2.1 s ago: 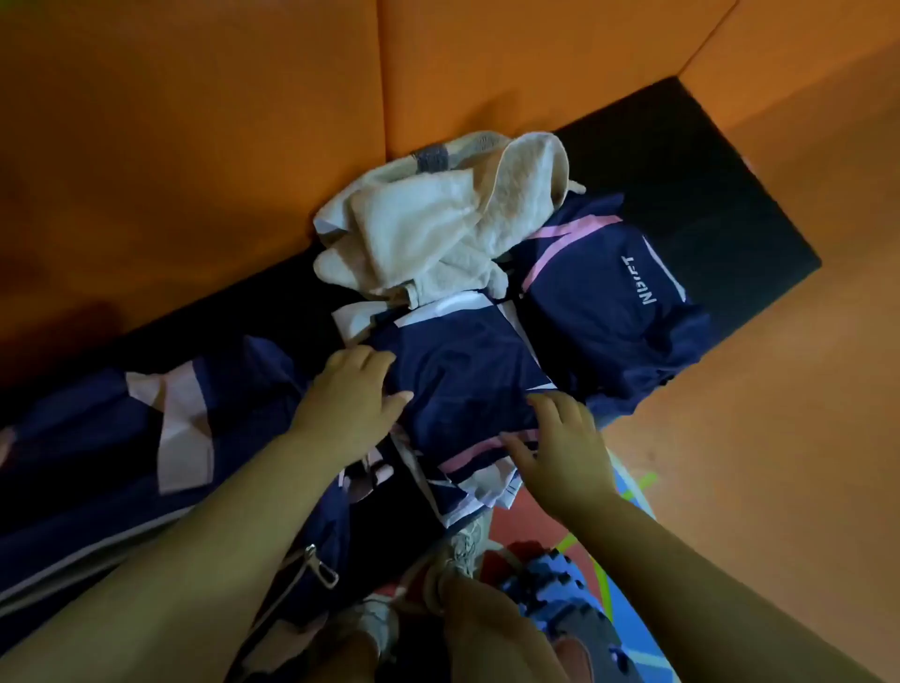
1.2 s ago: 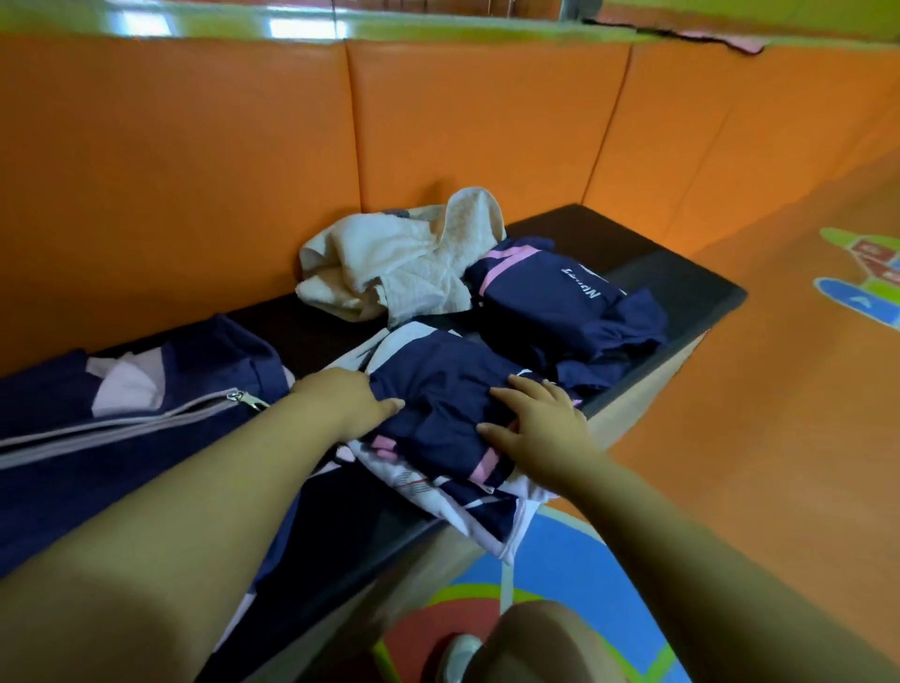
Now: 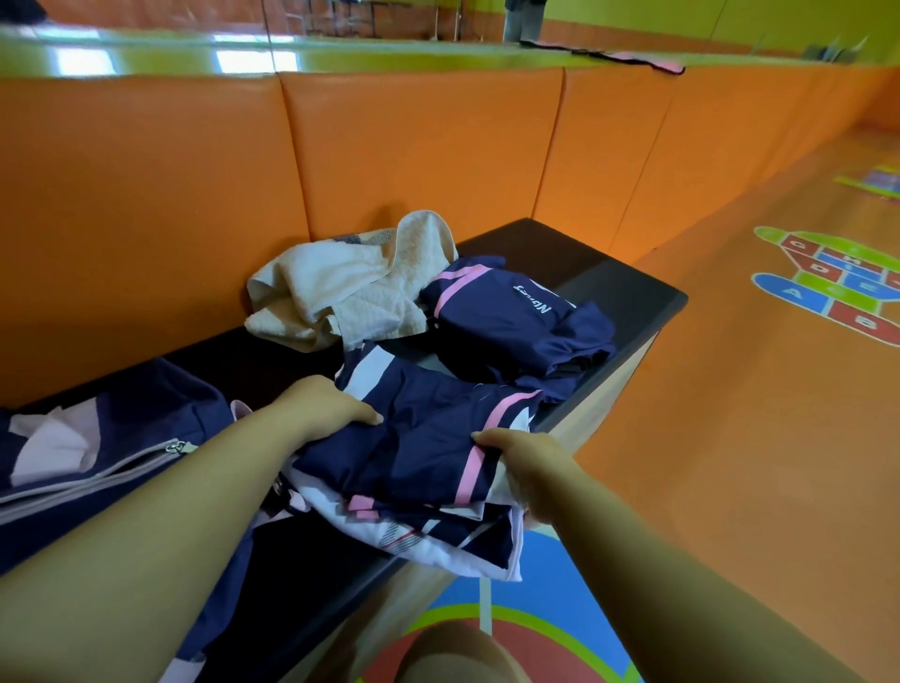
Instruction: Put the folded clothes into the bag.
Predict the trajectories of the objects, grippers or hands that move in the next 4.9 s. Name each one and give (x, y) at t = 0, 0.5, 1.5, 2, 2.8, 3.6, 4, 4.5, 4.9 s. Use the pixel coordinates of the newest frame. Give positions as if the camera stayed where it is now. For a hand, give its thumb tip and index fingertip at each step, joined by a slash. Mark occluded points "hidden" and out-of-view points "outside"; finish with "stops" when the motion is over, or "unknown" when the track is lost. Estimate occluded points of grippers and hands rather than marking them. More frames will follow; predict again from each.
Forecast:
navy, white and pink folded clothes: (419, 451) (450, 459) (400, 464) (399, 477) (209, 443) outside outside outside outside
navy duffel bag with pink straps: (112, 486) (112, 486) (112, 486) (112, 486) (112, 486) outside outside outside outside
left hand: (386, 420)/(350, 415) (388, 419)/(374, 417) (388, 497)/(400, 406) (387, 484)/(385, 429) outside outside outside outside outside
right hand: (462, 440)/(481, 454) (428, 414)/(450, 394) (421, 470)/(391, 408) (424, 511)/(404, 441) (224, 500)/(245, 392) (72, 627)/(23, 540) outside outside outside

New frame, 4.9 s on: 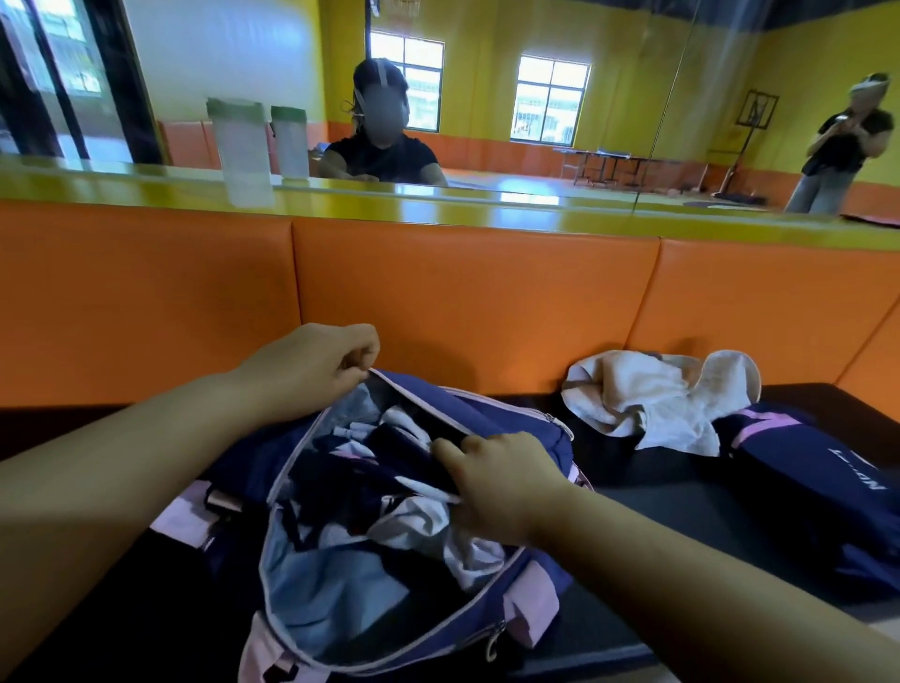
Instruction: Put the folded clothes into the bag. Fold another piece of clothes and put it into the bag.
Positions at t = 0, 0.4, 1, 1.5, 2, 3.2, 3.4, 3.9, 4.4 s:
navy, white and pink folded clothes: (401, 493) (406, 500) (418, 511) (413, 516) (411, 523) (502, 499) hidden hidden hidden
navy shirt with pink stripes and white lettering: (823, 486) (823, 486) (823, 486) (823, 486) (823, 486) (823, 486) (823, 486) (826, 481) (829, 507)
navy duffel bag with pink straps: (387, 521) (398, 511) (410, 513) (411, 518) (413, 520) (418, 463) stops
left hand: (365, 368)/(367, 373) (360, 357)/(378, 367) (381, 396)/(395, 401) (383, 404)/(392, 401) (385, 410)/(407, 377) (711, 526)/(679, 525) (762, 516)/(745, 505) (759, 490)/(809, 457) (804, 551)/(803, 518)
right hand: (455, 495)/(439, 445) (495, 530)/(449, 488) (470, 555)/(459, 545) (454, 561)/(436, 486) (452, 523)/(436, 475) (872, 566)/(871, 539) (888, 509)/outside (820, 558)/(836, 482) (883, 594)/(852, 518)

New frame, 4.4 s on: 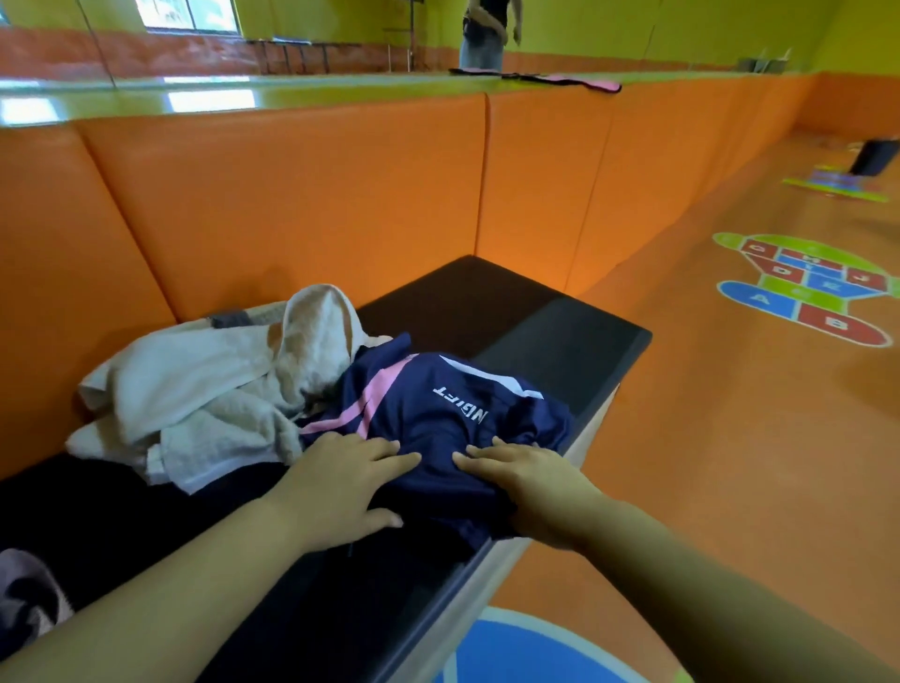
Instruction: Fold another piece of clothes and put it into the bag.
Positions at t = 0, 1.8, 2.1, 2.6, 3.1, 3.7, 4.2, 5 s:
navy shirt with pink stripes and white lettering: (436, 437) (309, 578) (311, 576) (321, 568) (312, 575) (291, 591) (293, 619) (297, 632)
left hand: (403, 528)/(413, 468) (147, 642)/(255, 584) outside/(231, 601) outside/(264, 617) outside/(275, 633) (242, 594)/(249, 422) (241, 594)/(268, 541) outside/(253, 571)
right hand: (488, 521)/(451, 444) (371, 549)/(412, 546) (372, 545)/(414, 522) (365, 508)/(390, 446) (346, 557)/(367, 459) (317, 513)/(304, 476) outside/(306, 528) outside/(326, 553)

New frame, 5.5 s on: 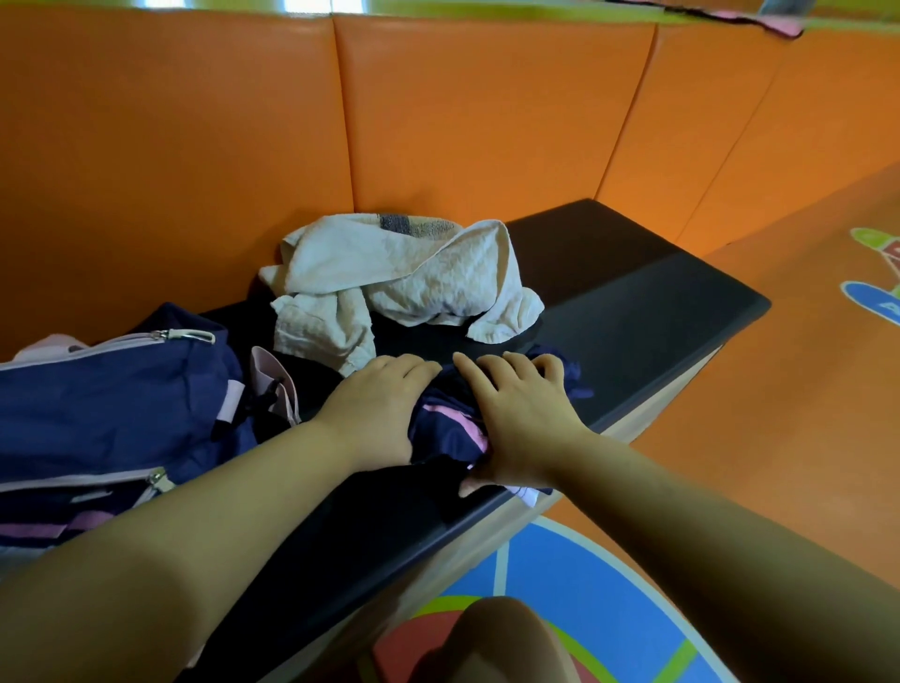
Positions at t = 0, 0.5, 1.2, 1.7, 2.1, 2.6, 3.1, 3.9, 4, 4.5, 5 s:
navy shirt with pink stripes and white lettering: (453, 420) (444, 417) (160, 367) outside outside outside outside outside outside outside outside
navy duffel bag with pink straps: (112, 444) (112, 444) (53, 532) (115, 521) (133, 511) (118, 493) (106, 493) (130, 497) (128, 495) (122, 490) (114, 498)
left hand: (429, 436)/(441, 354) (401, 462)/(408, 350) outside outside outside outside outside outside outside outside unknown
right hand: (460, 482)/(456, 348) (472, 441)/(452, 356) (238, 422)/(195, 220) outside outside outside outside outside outside outside outside

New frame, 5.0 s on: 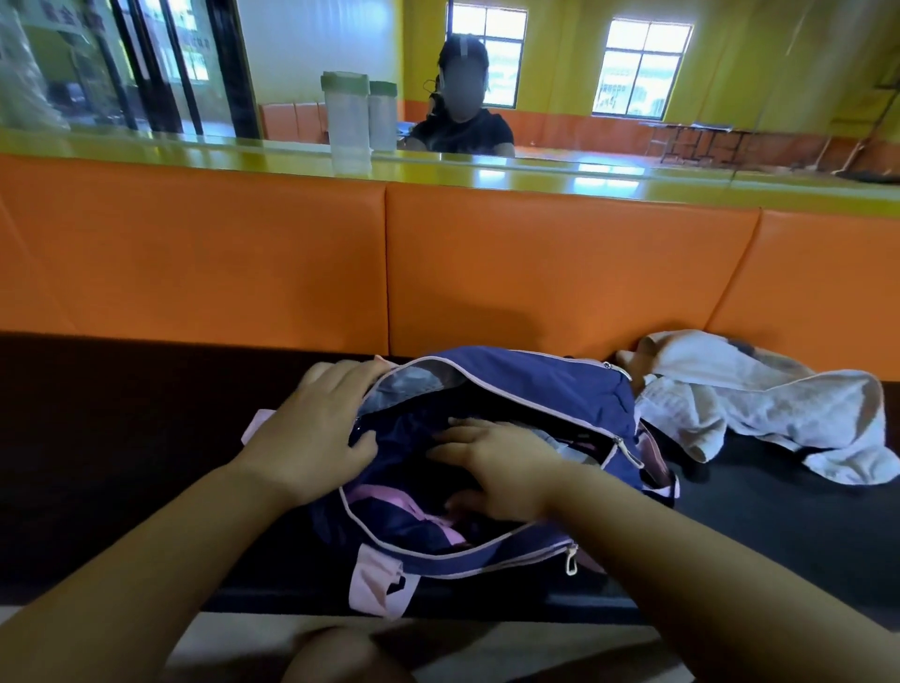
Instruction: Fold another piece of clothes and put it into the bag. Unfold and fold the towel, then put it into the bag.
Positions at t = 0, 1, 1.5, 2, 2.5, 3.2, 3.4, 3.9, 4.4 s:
navy duffel bag with pink straps: (478, 462) (444, 438) stops
white textured towel: (752, 401) (752, 401) (768, 390) (790, 393) (816, 465) (781, 489) (757, 468) (741, 485) (723, 486)
cream towel with dark pattern: (742, 348) (742, 348) (742, 348) (742, 348) (742, 348) (815, 415) outside outside outside
left hand: (380, 424)/(398, 356) (777, 443)/(776, 438) (775, 398)/(771, 371) (773, 397)/(766, 410) (778, 456)/(762, 425) (726, 418)/(726, 407) (697, 381)/(696, 376) (700, 397)/(688, 389) (694, 380)/(685, 383)
right hand: (445, 495)/(419, 442) (896, 461)/outside (862, 413)/(879, 422) outside (880, 564)/(841, 539) (891, 445)/(885, 453) outside (796, 437)/(810, 418) (777, 464)/(766, 463)

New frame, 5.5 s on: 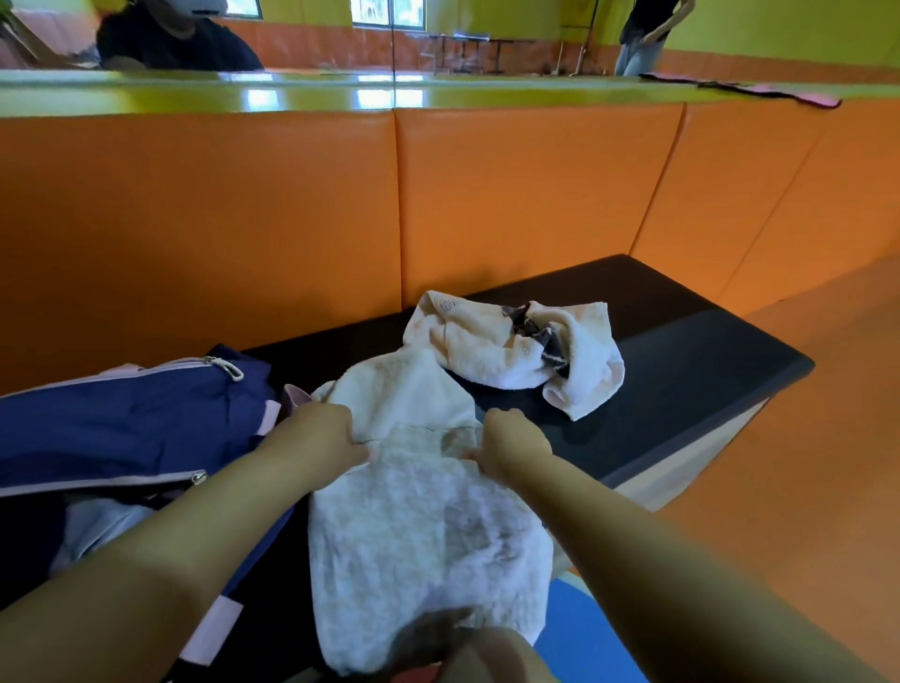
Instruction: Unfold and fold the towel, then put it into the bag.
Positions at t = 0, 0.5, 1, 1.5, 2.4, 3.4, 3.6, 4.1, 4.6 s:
white textured towel: (419, 514) (433, 506) (438, 484) (403, 545) (368, 576) (444, 516) (484, 508) (465, 468) (465, 409)
left hand: (377, 446)/(343, 453) (347, 428)/(324, 422) (261, 336)/(248, 320) (221, 347)/(223, 314) (174, 350)/(199, 343) (73, 211)/(71, 214) outside (249, 249)/(252, 257) (336, 270)/(336, 268)
right hand: (469, 453)/(493, 444) (506, 415)/(532, 417) (595, 339)/(617, 303) (577, 421)/(575, 398) (630, 403)/(593, 379) (841, 192)/(844, 214) outside (672, 228)/(689, 242) (573, 256)/(581, 253)

